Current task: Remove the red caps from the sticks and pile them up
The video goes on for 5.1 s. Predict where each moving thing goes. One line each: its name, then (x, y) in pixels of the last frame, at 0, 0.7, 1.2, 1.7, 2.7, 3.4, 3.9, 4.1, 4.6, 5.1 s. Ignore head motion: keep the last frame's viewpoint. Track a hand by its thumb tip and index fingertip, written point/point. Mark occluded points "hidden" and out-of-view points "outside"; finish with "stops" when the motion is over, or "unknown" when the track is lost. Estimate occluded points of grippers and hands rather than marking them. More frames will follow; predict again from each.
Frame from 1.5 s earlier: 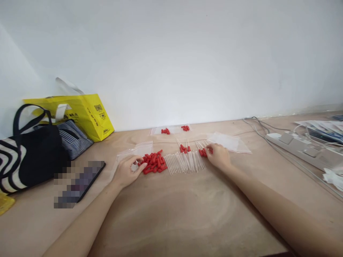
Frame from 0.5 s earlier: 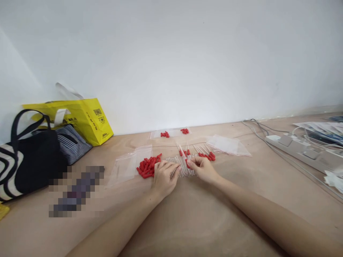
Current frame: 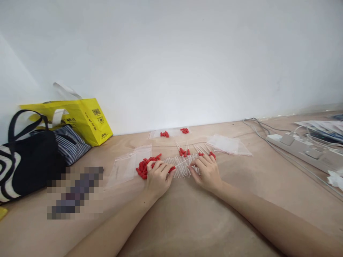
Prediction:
red cap: (171, 169) (177, 173) (176, 174) (176, 173) (147, 160) (161, 154) hidden hidden hidden hidden
clear stick: (183, 163) (183, 172) (183, 172) (183, 172) (181, 160) hidden hidden hidden hidden hidden
red cap: hidden hidden hidden hidden hidden hidden (211, 149) (204, 153) (182, 171) (173, 168)
clear stick: hidden hidden hidden hidden hidden hidden (207, 144) (197, 147) (173, 160) (182, 166)
left hand: (174, 169)/(174, 169) (175, 173)/(180, 169) (172, 174)/(179, 175) (171, 174)/(177, 176) (152, 160)/(149, 162) (163, 154)/(158, 156) (174, 180)/(173, 183) (175, 176)/(175, 179) (183, 175)/(182, 173) (173, 170)/(176, 167)
right hand: (190, 166)/(192, 168) (188, 170)/(181, 170) (189, 170)/(183, 172) (188, 170)/(183, 172) (183, 161)/(182, 155) (213, 152)/(213, 152) (210, 149)/(211, 153) (201, 152)/(199, 151) (183, 166)/(182, 166) (186, 170)/(183, 166)

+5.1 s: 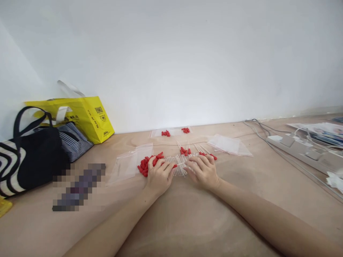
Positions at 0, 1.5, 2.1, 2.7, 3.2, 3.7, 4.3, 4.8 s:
red cap: (175, 166) (176, 172) (147, 149) hidden hidden hidden hidden hidden
clear stick: (183, 164) (183, 171) (197, 155) hidden hidden hidden hidden hidden
red cap: (214, 157) (214, 157) hidden hidden (212, 155) (188, 167) (170, 171) (176, 174)
clear stick: hidden hidden hidden hidden (205, 148) (198, 160) (184, 163) (183, 172)
left hand: (174, 168)/(177, 165) (173, 170)/(176, 174) (154, 150)/(151, 150) (159, 151)/(159, 152) (173, 177)/(173, 179) (180, 174)/(182, 169) (171, 170)/(172, 172) (177, 174)/(177, 175)
right hand: (187, 168)/(184, 164) (188, 168)/(183, 171) (198, 153)/(197, 155) (198, 153)/(199, 150) (209, 154)/(209, 156) (193, 163)/(193, 163) (201, 176)/(196, 156) (188, 178)/(184, 171)

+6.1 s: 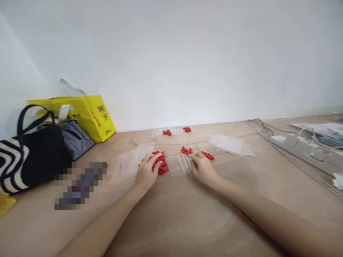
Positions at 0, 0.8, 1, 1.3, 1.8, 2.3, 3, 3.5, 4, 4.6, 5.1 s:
red cap: (156, 158) (143, 151) hidden hidden hidden hidden hidden hidden hidden hidden hidden
clear stick: (190, 161) (184, 158) hidden hidden hidden hidden hidden hidden hidden hidden hidden
red cap: (211, 157) (211, 157) (211, 156) (210, 155) (206, 145) (180, 169) (179, 170) (180, 172) (177, 173) (143, 155) (145, 151)
clear stick: hidden hidden hidden (205, 148) (202, 143) (189, 168) (185, 170) (186, 173) (187, 172) (174, 158) hidden
left hand: (160, 161)/(163, 156) (148, 152)/(147, 153) (149, 152)/(148, 154) (155, 154)/(156, 154) (174, 174)/(175, 176) (178, 171)/(181, 168) (178, 171)/(179, 170) (178, 172)/(180, 173) (173, 172)/(175, 172) (148, 156)/(147, 155) (150, 152)/(148, 152)
right hand: (192, 161)/(185, 157) (185, 157)/(184, 159) (202, 150)/(200, 151) (207, 151)/(209, 155) (203, 146)/(203, 149) (188, 169)/(187, 168) (188, 171)/(185, 169) (188, 172)/(187, 172) (193, 170)/(188, 168) (174, 165)/(172, 164) (189, 155)/(188, 155)

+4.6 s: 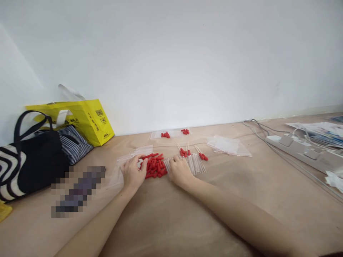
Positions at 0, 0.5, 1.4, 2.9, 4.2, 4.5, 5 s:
red cap: (206, 158) (206, 156) (205, 154) (178, 177) (150, 158) (147, 151) (152, 151)
clear stick: hidden hidden (200, 148) (184, 175) (191, 161) (185, 160) hidden
left hand: (146, 159)/(146, 158) (148, 154)/(147, 155) (174, 177)/(176, 179) (177, 175)/(179, 175) (152, 158)/(155, 157) (147, 153)/(147, 152) (155, 151)/(154, 152)
right hand: (173, 167)/(171, 166) (187, 157)/(186, 157) (203, 155)/(204, 159) (189, 174)/(183, 175) (193, 159)/(190, 162) (186, 159)/(185, 158) (192, 151)/(193, 150)

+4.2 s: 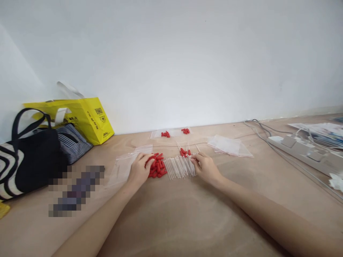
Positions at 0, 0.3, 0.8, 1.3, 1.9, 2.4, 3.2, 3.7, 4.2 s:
red cap: (150, 158) (147, 151) (151, 151) hidden hidden hidden hidden hidden hidden
clear stick: (192, 161) (185, 160) hidden hidden hidden hidden hidden hidden hidden
red cap: (203, 156) (203, 156) hidden hidden (209, 151) (210, 156) (164, 177) (168, 180) (181, 184)
clear stick: (198, 148) (198, 148) (199, 147) (200, 146) (205, 144) (211, 146) (177, 169) (183, 172) (187, 183)
left hand: (152, 158)/(155, 157) (147, 153)/(147, 151) (155, 150)/(154, 152) (179, 170)/(180, 169) (188, 165)/(191, 161) (183, 180)/(185, 179) (166, 178)/(168, 178) (171, 179)/(171, 179) (178, 182)/(180, 184)
right hand: (193, 160)/(191, 162) (186, 159)/(185, 158) (192, 151)/(193, 150) (198, 152)/(200, 151) (207, 150)/(203, 148) (210, 145)/(209, 148) (191, 180)/(193, 171) (190, 174)/(191, 170) (187, 181)/(182, 183)

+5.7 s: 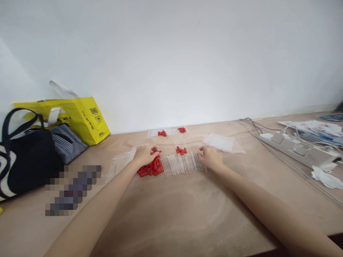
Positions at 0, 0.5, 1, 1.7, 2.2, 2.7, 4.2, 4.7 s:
red cap: (178, 151) (178, 151) (173, 154) (163, 161) (173, 176) (173, 179) (148, 159) hidden
clear stick: hidden hidden hidden (170, 156) (180, 175) (180, 177) (200, 157) hidden
left hand: (158, 153)/(157, 153) (172, 148)/(171, 151) unknown
right hand: (200, 154)/(200, 151) (203, 153)/(204, 152) (202, 155)/(200, 151) (197, 153)/(197, 147) (182, 174)/(178, 174) (184, 176)/(180, 177) (201, 153)/(199, 153) (188, 149)/(189, 148)

